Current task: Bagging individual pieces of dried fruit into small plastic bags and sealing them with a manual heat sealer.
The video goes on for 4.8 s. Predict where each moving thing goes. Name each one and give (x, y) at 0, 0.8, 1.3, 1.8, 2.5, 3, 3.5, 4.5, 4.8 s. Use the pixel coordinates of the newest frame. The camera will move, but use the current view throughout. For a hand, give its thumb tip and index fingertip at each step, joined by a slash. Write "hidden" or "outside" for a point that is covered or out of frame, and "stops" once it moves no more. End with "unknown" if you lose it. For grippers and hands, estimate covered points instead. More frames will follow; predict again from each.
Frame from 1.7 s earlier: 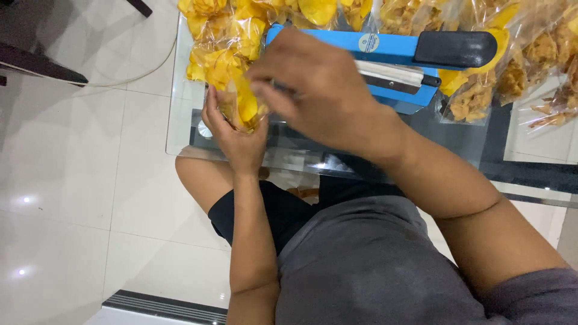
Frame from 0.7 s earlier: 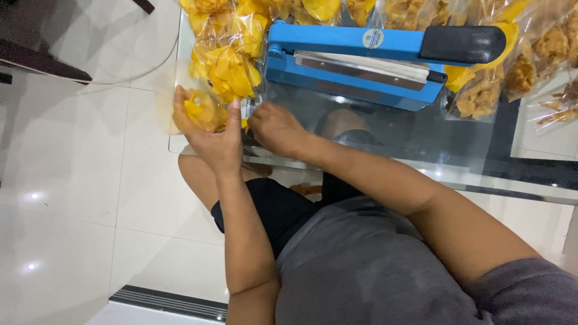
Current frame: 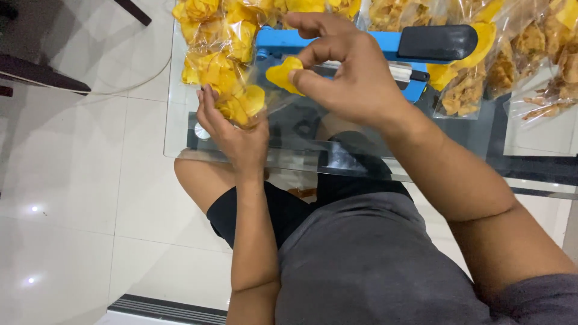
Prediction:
small clear bag of yellow dried fruit: (246, 99) (269, 63) (290, 112) (302, 102) (329, 115) (307, 120) (340, 106) (354, 102) (362, 95)
yellow dried fruit slice: (285, 74) (275, 42) hidden hidden hidden hidden hidden hidden hidden
left hand: (259, 106)/(205, 89) (266, 107)/(229, 84) (293, 138)/(280, 93) (307, 116)/(289, 98) (316, 118)/(312, 104) (286, 118)/(288, 117) (321, 105)/(322, 103) (331, 91)/(331, 92) (326, 88)/(324, 88)
right hand: (293, 71)/(295, 77) (298, 45)/(299, 38) (318, 92)/(306, 88) (346, 122)/(343, 105) (348, 120)/(345, 112) (397, 192)/(404, 202) (421, 198)/(412, 207) (387, 88)/(386, 90) (395, 76)/(395, 78)

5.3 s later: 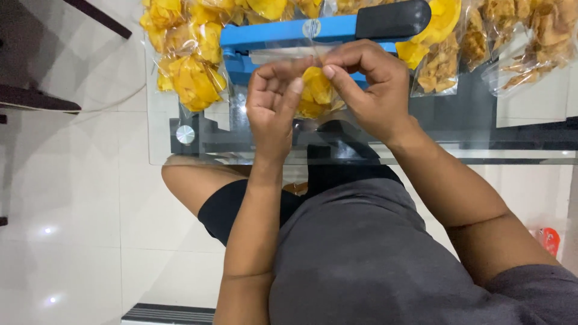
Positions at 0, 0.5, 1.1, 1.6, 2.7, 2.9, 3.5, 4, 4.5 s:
small clear bag of yellow dried fruit: (317, 89) (319, 90) (325, 129) (328, 115) (324, 84) stops
blue heat sealer lever with black grip: (325, 28) (325, 28) (325, 28) (325, 28) (325, 28) (325, 28) (327, 28) (328, 38) (328, 40)
left hand: (298, 82)/(290, 70) (297, 75)/(304, 56) (309, 97)/(311, 98) (307, 78)/(315, 89) (322, 102)/(318, 90) (322, 102)/(318, 88) (320, 99)/(318, 89) (317, 100)/(313, 89) (318, 80)/(321, 91)
right hand: (328, 67)/(327, 65) (332, 69)/(334, 67) (340, 102)/(350, 94) (346, 96)/(346, 86) (468, 15)/(459, 26) unknown

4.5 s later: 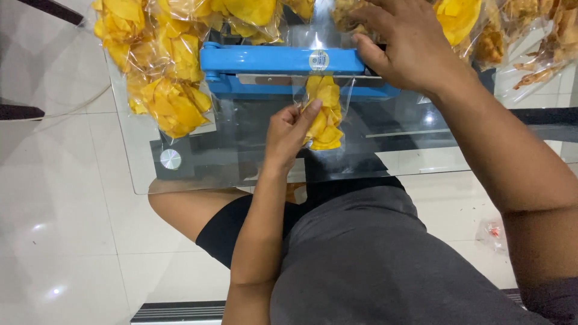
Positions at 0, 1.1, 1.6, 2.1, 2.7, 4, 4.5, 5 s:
small clear bag of yellow dried fruit: (322, 103) (325, 106) (351, 147) (353, 172) (353, 169) (347, 165) (351, 161) (346, 163)
left hand: (318, 105)/(320, 112) (331, 113)/(333, 108) (366, 169)/(352, 163) (349, 161)/(345, 150) (344, 169)/(334, 134) (329, 155)/(331, 146) (337, 168)/(336, 156) (331, 151)/(329, 145)

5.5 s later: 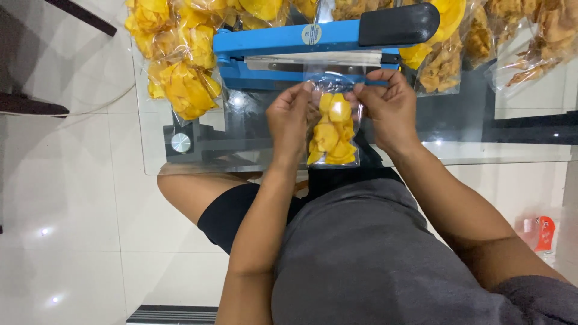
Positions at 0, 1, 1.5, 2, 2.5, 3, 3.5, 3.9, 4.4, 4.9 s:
small clear bag of yellow dried fruit: (333, 119) (330, 91) (330, 90) (329, 89) (329, 89) (329, 91) (330, 91) (341, 88) (368, 126) (359, 142)
blue heat sealer lever with black grip: (326, 33) (326, 33) (326, 39) (326, 43) (325, 42) (329, 46) (326, 34) stops
left hand: (306, 85)/(310, 84) (328, 100)/(322, 88) (329, 97)/(318, 88) (326, 100)/(317, 89) (324, 94)/(324, 90) (331, 91)/(332, 92) (327, 87)/(329, 90) (335, 85)/(336, 91) (362, 136)/(357, 123) (360, 136)/(351, 115)
right hand: (357, 86)/(367, 76) (450, 36)/(445, 45) unknown

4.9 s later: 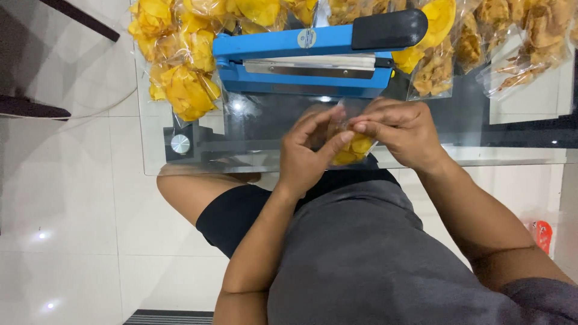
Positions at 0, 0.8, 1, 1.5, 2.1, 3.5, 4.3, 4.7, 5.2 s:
small clear bag of yellow dried fruit: (352, 143) (345, 141) (340, 136) (343, 135) (330, 120) (335, 109) (321, 95) (309, 91) (308, 91)
left hand: (353, 136)/(344, 116) (327, 127)/(322, 100) (333, 124)/(330, 111) (332, 124)/(324, 122) (337, 130)/(344, 113) (313, 74)/(317, 81) (321, 93)/(315, 94) (302, 91)/(301, 87) (304, 93)/(302, 90)
right hand: (353, 133)/(354, 123) (372, 105)/(357, 108) (366, 108)/(352, 104) (366, 110)/(369, 108) (348, 118)/(330, 94) (358, 78)/(357, 69) (346, 69)/(343, 61) outside/(475, 15) unknown

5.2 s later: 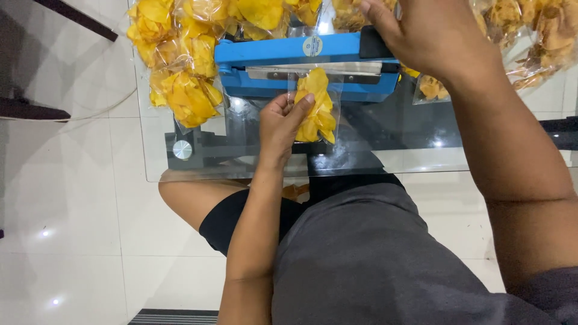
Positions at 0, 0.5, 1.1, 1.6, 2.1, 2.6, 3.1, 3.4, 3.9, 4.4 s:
small clear bag of yellow dried fruit: (315, 97) (315, 97) (314, 96) (314, 100) (339, 130) (342, 126) (334, 104) (331, 101) (330, 100) (336, 109)
left hand: (311, 99)/(308, 96) (310, 97)/(308, 91) (309, 95)/(309, 94) (312, 94)/(313, 96) (333, 134)/(334, 130) (338, 124)/(339, 126) (330, 98)/(330, 100) (326, 98)/(328, 102) (324, 94)/(326, 103) (330, 101)/(329, 113)

